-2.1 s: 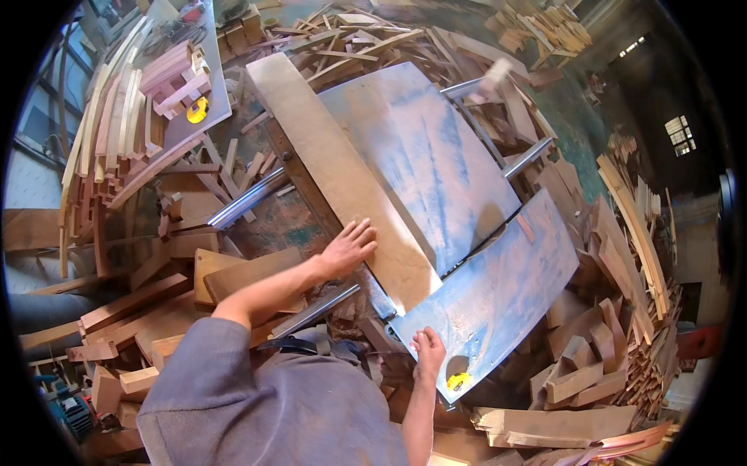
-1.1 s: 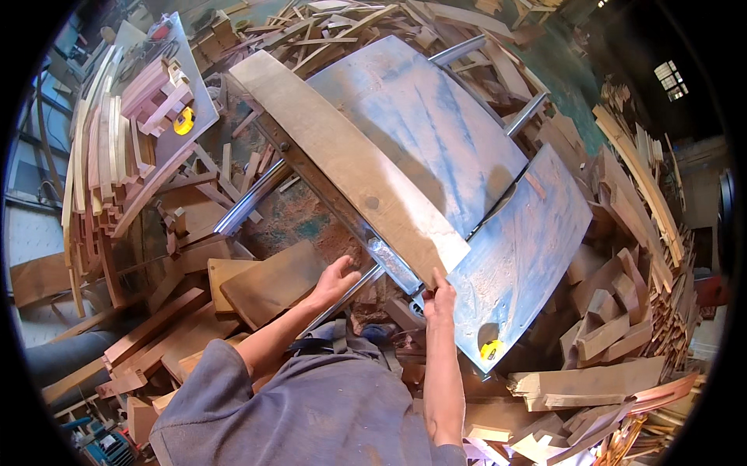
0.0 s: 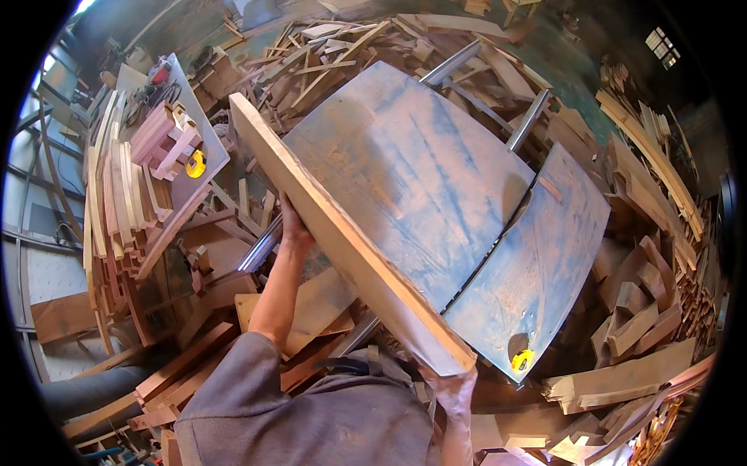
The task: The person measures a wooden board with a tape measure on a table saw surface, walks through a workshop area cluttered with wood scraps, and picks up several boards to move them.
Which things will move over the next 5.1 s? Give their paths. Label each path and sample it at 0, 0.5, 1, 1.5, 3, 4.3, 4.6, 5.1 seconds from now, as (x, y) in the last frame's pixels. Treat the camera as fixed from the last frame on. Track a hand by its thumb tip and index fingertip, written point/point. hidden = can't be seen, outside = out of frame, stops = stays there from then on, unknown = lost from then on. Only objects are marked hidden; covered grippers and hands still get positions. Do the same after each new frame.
long wooden plank with bark edge: (344, 239) (334, 274) (372, 336) (451, 375) outside outside outside outside
left hand: (285, 188)/(315, 182) (346, 247)/(358, 249) (471, 379)/(474, 401) (554, 356)/(554, 376) outside outside outside outside
right hand: (426, 368)/(449, 349) (466, 410)/(486, 399) (477, 448)/(493, 445) outside outside outside outside outside

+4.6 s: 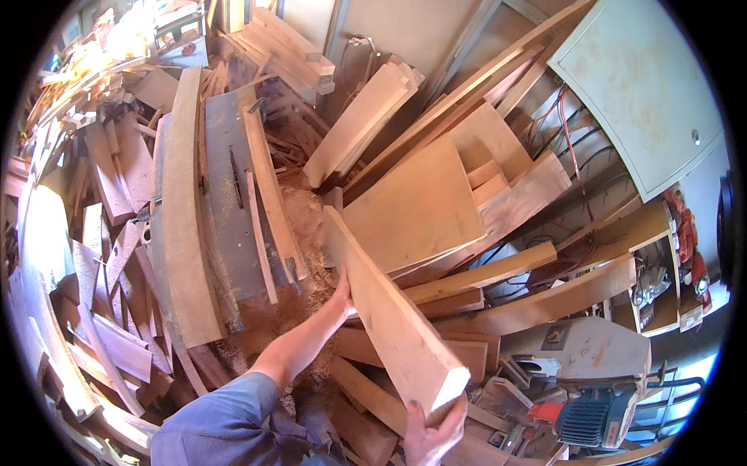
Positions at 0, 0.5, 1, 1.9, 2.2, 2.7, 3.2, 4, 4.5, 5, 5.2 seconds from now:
long wooden plank with bark edge: (391, 320) (358, 241) (376, 150) stops
left hand: (342, 264)/(370, 273) (292, 371)/(292, 378) (234, 430)/(236, 434) (241, 407)/(242, 412) (241, 436)/(244, 438) outside outside (161, 429)/(156, 436) (166, 451)/(162, 459) outside outside
right hand: (412, 404)/(462, 388) (382, 280)/(414, 268) (371, 170)/(384, 159) (367, 397)/(365, 399) (339, 392)/(338, 388) (271, 393)/(272, 388) (264, 394)/(264, 387) (292, 373)/(294, 368) (282, 375)/(284, 371) (175, 430)/(158, 415) (155, 439)/(133, 416)

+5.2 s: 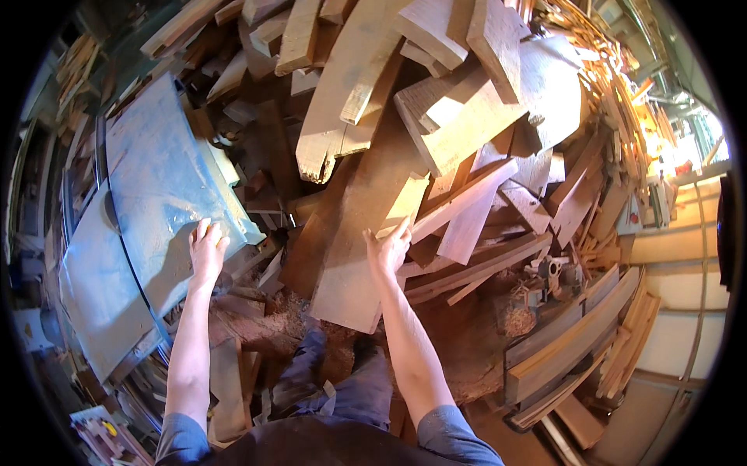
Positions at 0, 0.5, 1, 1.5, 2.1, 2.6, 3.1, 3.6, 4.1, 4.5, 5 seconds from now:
yellow tape measure: (217, 266) (257, 338) hidden hidden hidden (269, 365) (328, 365) (391, 377) (404, 371) (404, 373) (404, 378)
short pale wooden block: (403, 206) (430, 292) (490, 392) (520, 378) (527, 372) (523, 413) (544, 394) stops
left hand: (227, 242)/(220, 226) (265, 336)/(262, 329) (245, 354)/(242, 357) (281, 365)/(277, 367) (294, 370)/(290, 373) (285, 353)/(280, 357) (332, 351)/(326, 347) (396, 355)/(393, 353) (398, 353)/(404, 357) (398, 353)/(401, 356) (399, 356)/(395, 362)
right hand: (373, 236)/(413, 220) (429, 327)/(427, 305) (468, 418)/(467, 396) (505, 405)/(508, 387) (519, 394)/(517, 379) (515, 425)/(512, 416) (521, 403)/(515, 403) (406, 365)/(411, 348) (390, 368)/(405, 345) (396, 368)/(403, 347) (394, 373)/(395, 354)

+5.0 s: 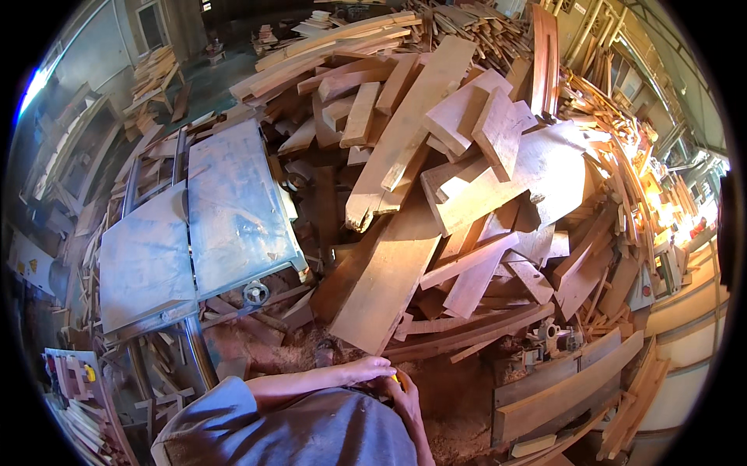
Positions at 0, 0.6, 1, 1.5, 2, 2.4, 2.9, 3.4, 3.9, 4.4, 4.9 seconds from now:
yellow tape measure: (397, 377) (391, 383) (392, 382) (383, 392) (375, 416) (373, 418) (378, 413) (380, 408) (345, 356) (352, 380) (340, 391)
left hand: (397, 370)/(392, 377) (395, 373)/(392, 381) (394, 373)/(392, 379) (318, 340)/(320, 346) (307, 297)/(311, 302) (302, 291)/(306, 290) (305, 289)/(304, 290) (311, 307)/(308, 308) (326, 348)/(330, 351) (361, 366)/(368, 372) (350, 379)/(353, 381)
right hand: (389, 381)/(394, 371) (388, 384)/(392, 373) (393, 382)/(390, 372) (387, 381)/(386, 376) (373, 412)/(381, 410) (371, 415)/(377, 414) (376, 409)/(382, 409) (378, 403)/(380, 401) (344, 349)/(348, 348) (355, 378)/(364, 366) (395, 413)/(401, 409)

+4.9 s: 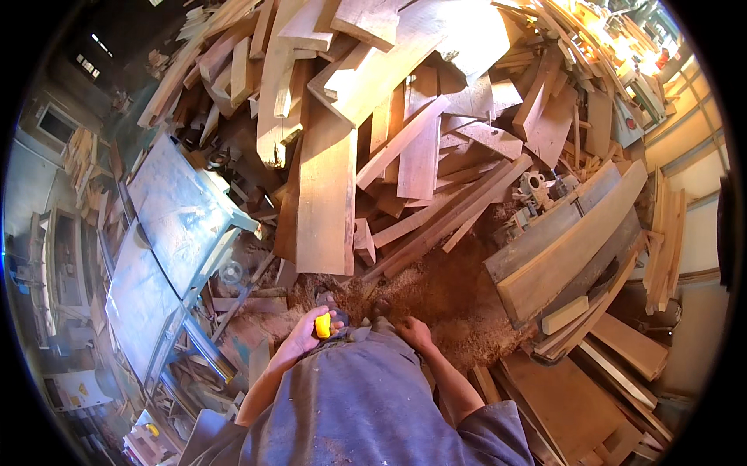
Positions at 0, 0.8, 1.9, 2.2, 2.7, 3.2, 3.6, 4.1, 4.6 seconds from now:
yellow tape measure: (323, 325) (324, 337) (235, 338) (222, 346) (241, 346) (265, 348) (270, 346) (266, 338) (231, 339)
left hand: (326, 309)/(333, 311) (330, 323)/(333, 326) (237, 329)/(238, 327) (222, 337)/(225, 340) (243, 335)/(244, 338) (265, 337)/(268, 339) (268, 335)/(272, 334) (264, 327)/(269, 329) (229, 329)/(230, 332)
right hand: (398, 327)/(405, 321) (411, 358)/(410, 357) (378, 338)/(381, 338) (371, 343)/(375, 344) (373, 325)/(375, 330) (385, 315)/(385, 316) (385, 308)/(382, 311) (385, 308)/(387, 308) (368, 303)/(372, 301)

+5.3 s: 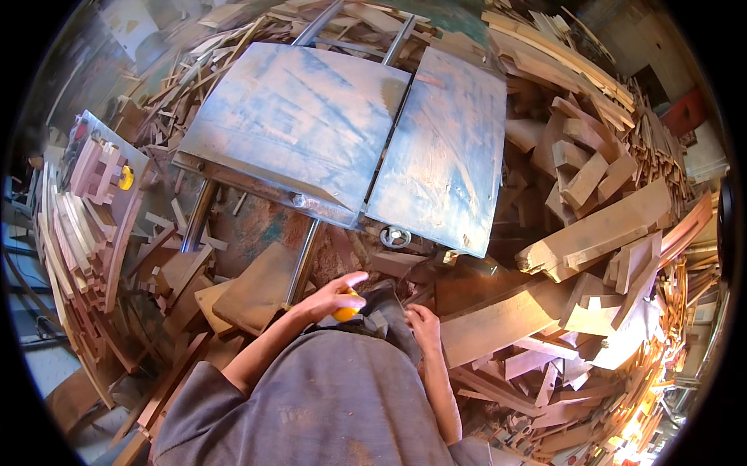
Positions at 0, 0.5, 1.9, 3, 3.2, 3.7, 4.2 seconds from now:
yellow tape measure: (345, 308) (374, 311) (324, 244) (309, 235) (310, 219) (309, 194) (296, 183)
left hand: (364, 303)/(366, 278) (403, 296)/(392, 276) (335, 256)/(350, 253) (323, 236)/(316, 237) (322, 220)/(312, 221) (322, 194)/(311, 198) (309, 182)/(299, 186)
right hand: (409, 315)/(409, 311) (396, 297)/(391, 293) (494, 239)/(497, 231) (459, 262)/(460, 258) (448, 265)/(449, 260) (421, 292)/(422, 288) (416, 313)/(418, 311)

